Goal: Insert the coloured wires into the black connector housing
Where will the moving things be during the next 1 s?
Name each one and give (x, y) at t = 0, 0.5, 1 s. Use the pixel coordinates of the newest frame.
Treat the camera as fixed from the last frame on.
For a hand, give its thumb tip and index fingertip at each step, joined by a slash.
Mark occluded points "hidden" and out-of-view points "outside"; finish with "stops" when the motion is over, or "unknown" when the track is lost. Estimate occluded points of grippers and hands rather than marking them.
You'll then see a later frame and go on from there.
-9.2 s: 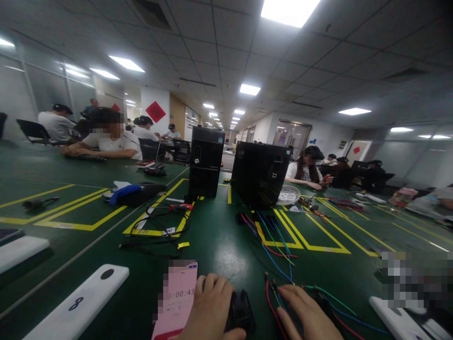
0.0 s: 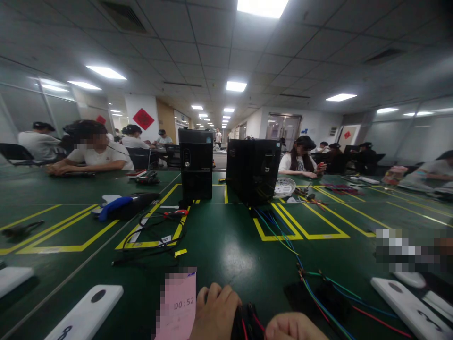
left hand: (237, 323)/(241, 311) (238, 316)/(240, 311) (234, 312)/(240, 310)

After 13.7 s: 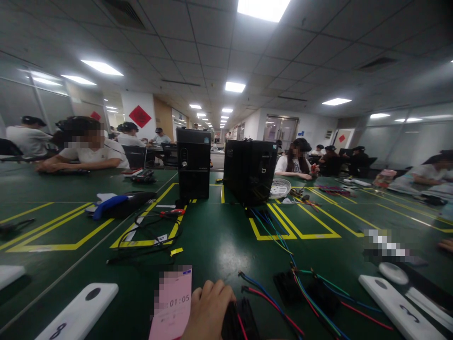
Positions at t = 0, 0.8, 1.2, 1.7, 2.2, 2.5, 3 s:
black connector housing: (239, 320) (237, 317) (238, 317) (240, 313) (241, 312) (241, 309) (283, 289)
red wire: (243, 328) hidden hidden (277, 283) hidden hidden hidden
left hand: outside/(235, 305) (226, 309)/(235, 306) (224, 330)/(234, 304) (224, 310)/(235, 304) (225, 314)/(232, 303) (221, 310)/(230, 286) (220, 327)/(232, 280)

